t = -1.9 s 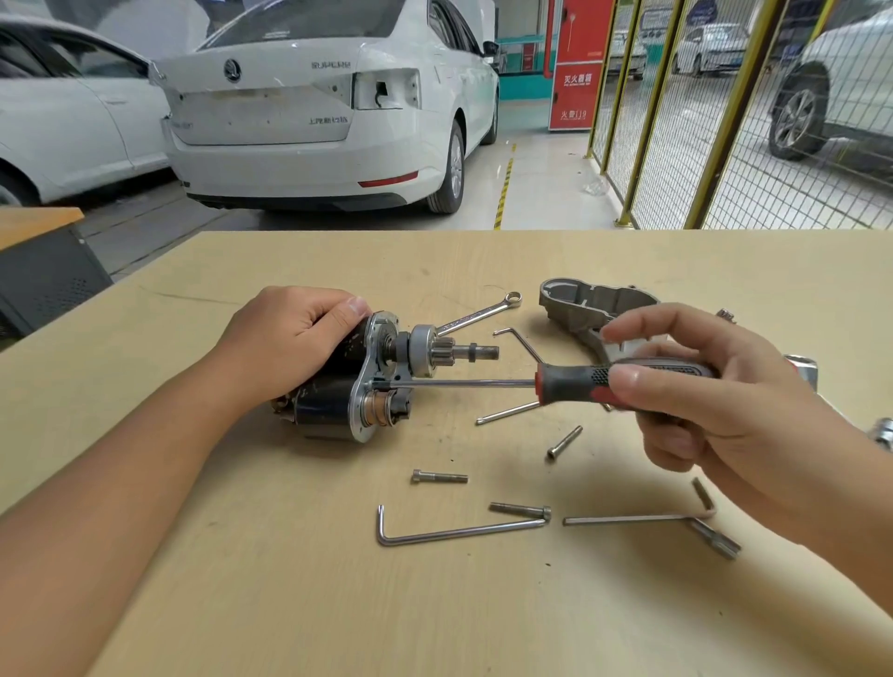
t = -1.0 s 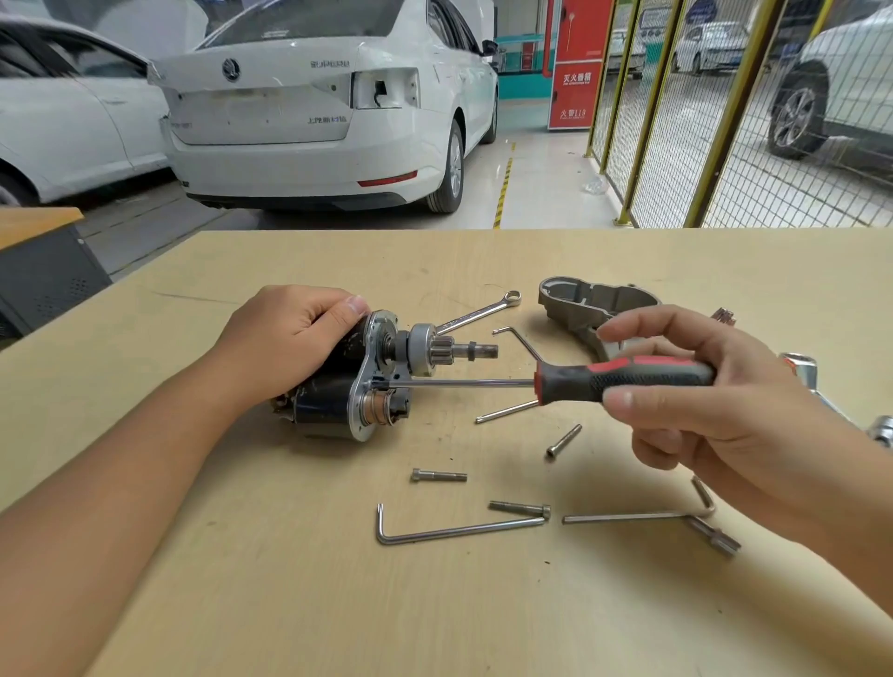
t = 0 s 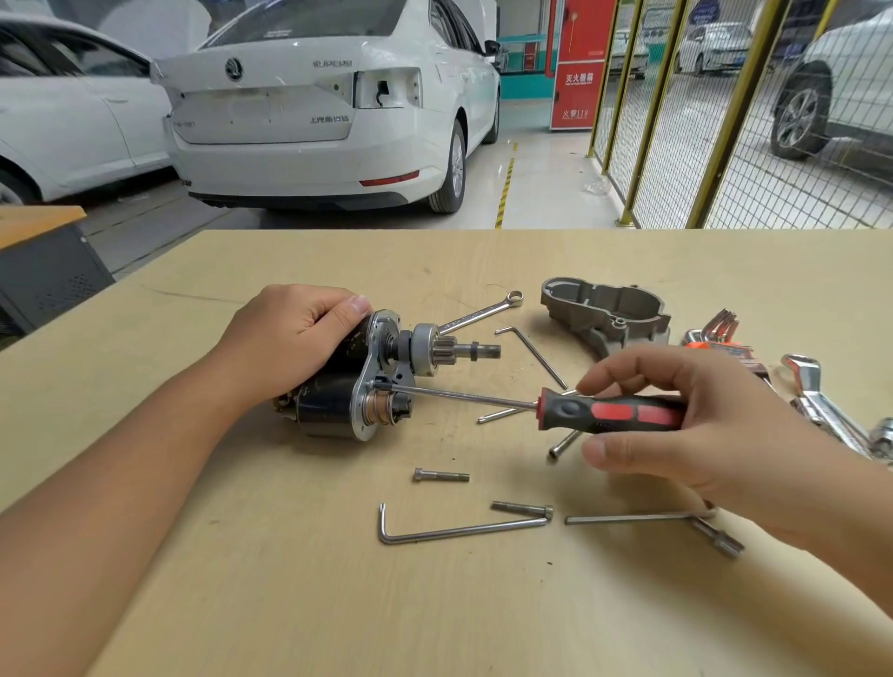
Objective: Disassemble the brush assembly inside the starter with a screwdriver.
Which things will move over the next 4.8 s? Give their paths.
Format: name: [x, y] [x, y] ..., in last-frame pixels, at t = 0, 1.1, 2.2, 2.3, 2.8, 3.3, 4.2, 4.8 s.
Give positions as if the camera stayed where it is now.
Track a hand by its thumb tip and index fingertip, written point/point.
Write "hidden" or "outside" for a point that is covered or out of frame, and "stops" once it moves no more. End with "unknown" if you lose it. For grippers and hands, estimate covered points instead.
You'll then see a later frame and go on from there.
red and black screwdriver: [567, 410] [572, 419] [574, 390] stops
black starter motor: [360, 373] [312, 351] [312, 351] [312, 351] [312, 351] [312, 351] [371, 391] [359, 375]
left hand: [360, 293]/[357, 332] [487, 375]/[477, 371] [486, 390]/[480, 393] [480, 388]/[473, 389] [479, 382]/[467, 388] [479, 390]/[467, 386] [407, 308]/[409, 318] [361, 313]/[381, 314]
right hand: [586, 466]/[580, 396] [580, 450]/[584, 431] [617, 367]/[609, 379] [617, 372]/[603, 380] [610, 375]/[597, 379] [618, 368]/[601, 389] [626, 355]/[601, 363] [613, 416]/[598, 370]

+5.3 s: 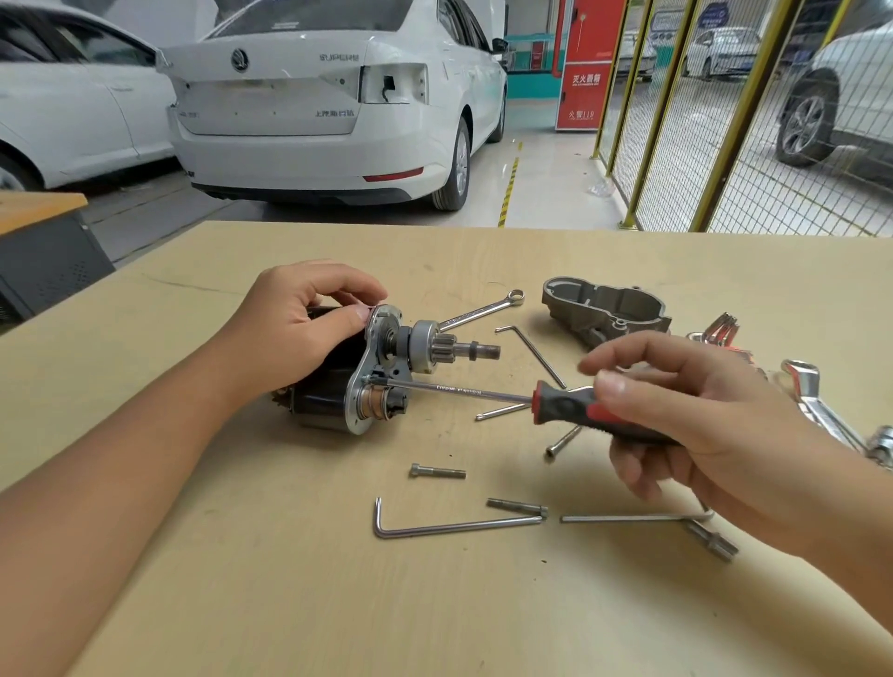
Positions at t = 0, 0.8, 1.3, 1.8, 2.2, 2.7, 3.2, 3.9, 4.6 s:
red and black screwdriver: [562, 405] [563, 396] [566, 383] [566, 385] [566, 388] [565, 383] [565, 375] [564, 395] [565, 387]
left hand: [362, 312]/[386, 304] [371, 381]/[382, 393] [372, 382]/[380, 391] [373, 381]/[381, 390] [373, 382]/[379, 390] [376, 379]/[381, 392] [375, 380]/[379, 394] [380, 380]/[380, 393] [373, 360]/[391, 352]
right hand: [595, 398]/[579, 382] [617, 394]/[596, 371] [623, 384]/[606, 360] [611, 429]/[601, 364] [613, 407]/[603, 364] [614, 415]/[602, 365] [614, 415]/[602, 358] [602, 366]/[593, 372] [607, 423]/[595, 371]

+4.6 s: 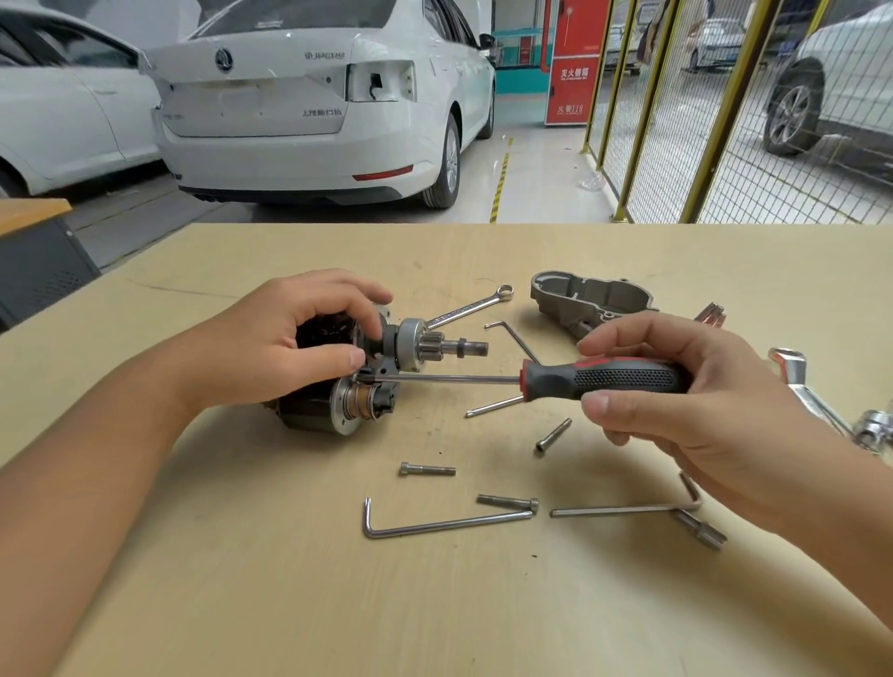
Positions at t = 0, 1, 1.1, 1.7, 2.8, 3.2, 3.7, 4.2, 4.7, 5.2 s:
left hand: [359, 359]/[378, 350] [339, 339]/[392, 303] [338, 351]/[393, 310] [337, 362]/[394, 314] [341, 352]/[398, 315] [344, 349]/[397, 315] [349, 340]/[394, 321] [353, 340]/[371, 298] [365, 354]/[384, 305] [358, 320]/[382, 298]
right hand: [593, 415]/[582, 364] [590, 403]/[583, 372] [586, 413]/[581, 374] [597, 363]/[567, 376] [597, 412]/[582, 355] [591, 418]/[581, 360] [589, 396]/[585, 355] [593, 354]/[581, 348] [604, 345]/[582, 360] [576, 388]/[577, 360]

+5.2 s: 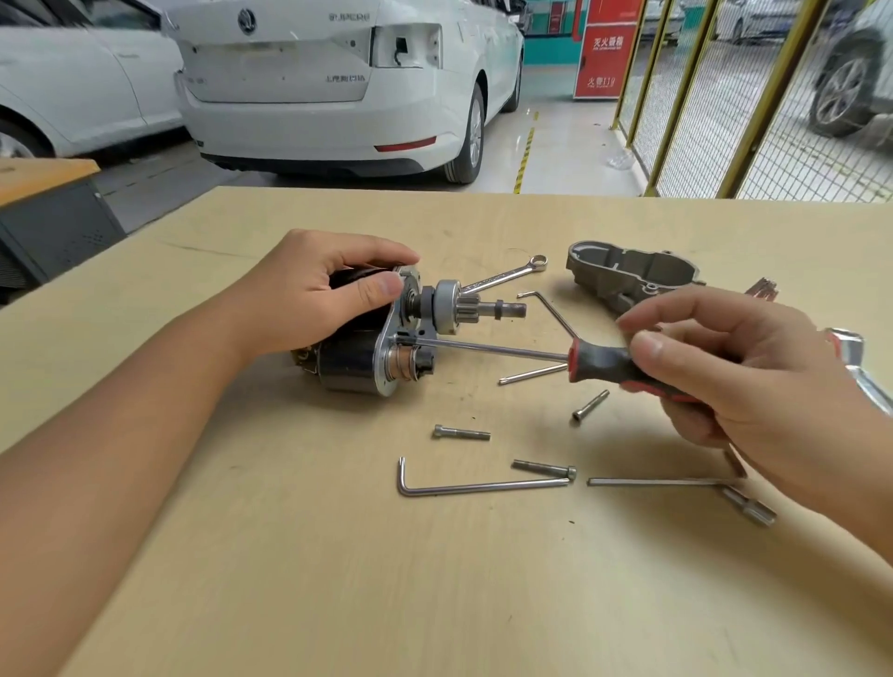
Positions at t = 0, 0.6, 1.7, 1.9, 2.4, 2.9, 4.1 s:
red and black screwdriver: [597, 363] [600, 345] [605, 347] [602, 354] [617, 330] [638, 309] [661, 287]
black starter motor: [380, 327] [378, 326] [384, 328] [390, 320] [406, 321] [421, 325] [350, 301]
left hand: [395, 280]/[419, 258] [398, 282]/[419, 258] [403, 314]/[427, 280] [397, 328]/[417, 321] [398, 335]/[402, 352] [406, 328]/[397, 350] [495, 383]/[505, 387]
right hand: [630, 351]/[627, 326] [653, 367]/[638, 315] [658, 387]/[640, 318] [660, 333]/[626, 325] [680, 348]/[675, 308] [701, 308]/[719, 295] [723, 285]/[748, 285]

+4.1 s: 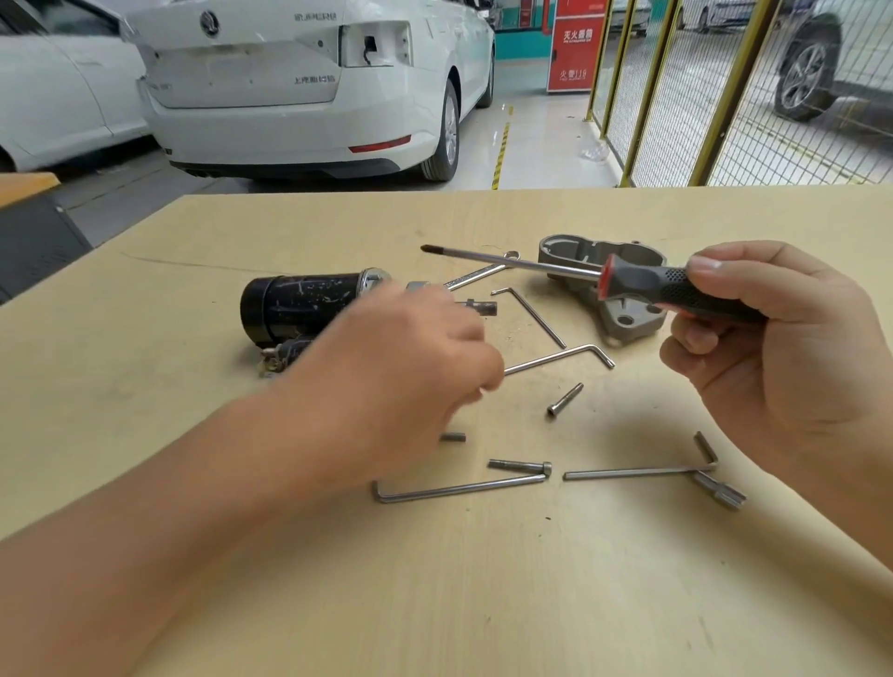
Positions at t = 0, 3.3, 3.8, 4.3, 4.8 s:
red and black screwdriver: [624, 279] hidden [602, 302] [553, 290] [554, 312]
black starter motor: [314, 309] hidden [337, 355] [329, 346] [334, 347]

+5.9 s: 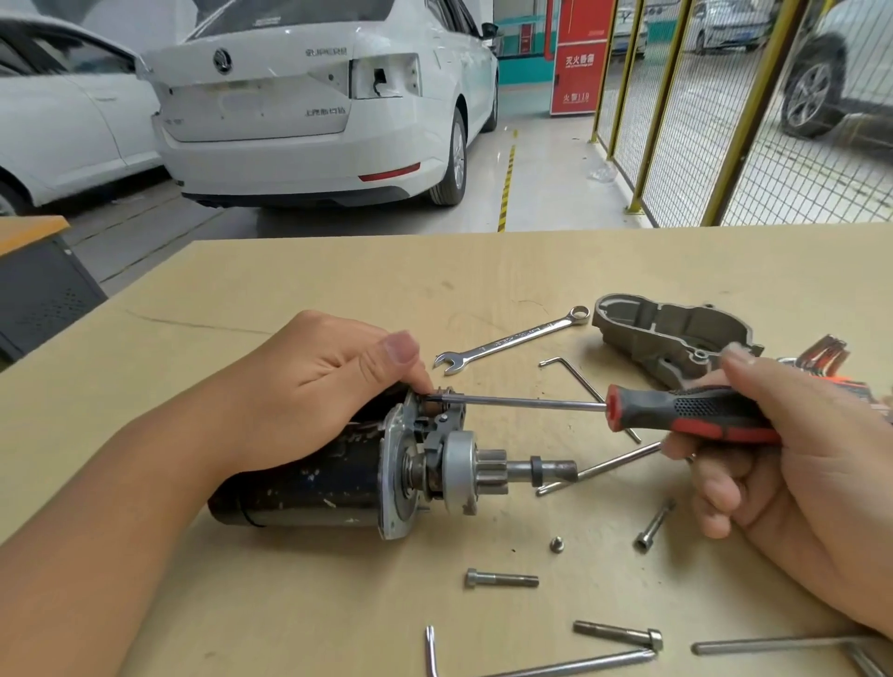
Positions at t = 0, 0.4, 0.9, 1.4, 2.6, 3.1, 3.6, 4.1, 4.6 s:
red and black screwdriver: [640, 409] [638, 404] [638, 412] [640, 418] [638, 419] [637, 420] [640, 419] [642, 420] [650, 427]
black starter motor: [371, 468] [361, 466] [358, 467] [353, 476] [353, 482] [353, 480] [356, 481] [357, 484] [359, 487]
left hand: [407, 330]/[436, 389] [406, 339]/[434, 382] [394, 347]/[427, 369] [397, 362]/[431, 376] [413, 347]/[446, 392] [407, 350]/[431, 397] [412, 365]/[430, 408] [403, 378]/[423, 417] [410, 386]/[423, 414]
right hand: [735, 356]/[695, 396] [749, 395]/[701, 371] [728, 436]/[686, 369] [710, 470]/[680, 393] [718, 438]/[668, 412] [713, 437]/[664, 411] [717, 429]/[668, 410] [700, 422]/[671, 415] [707, 425]/[685, 414]

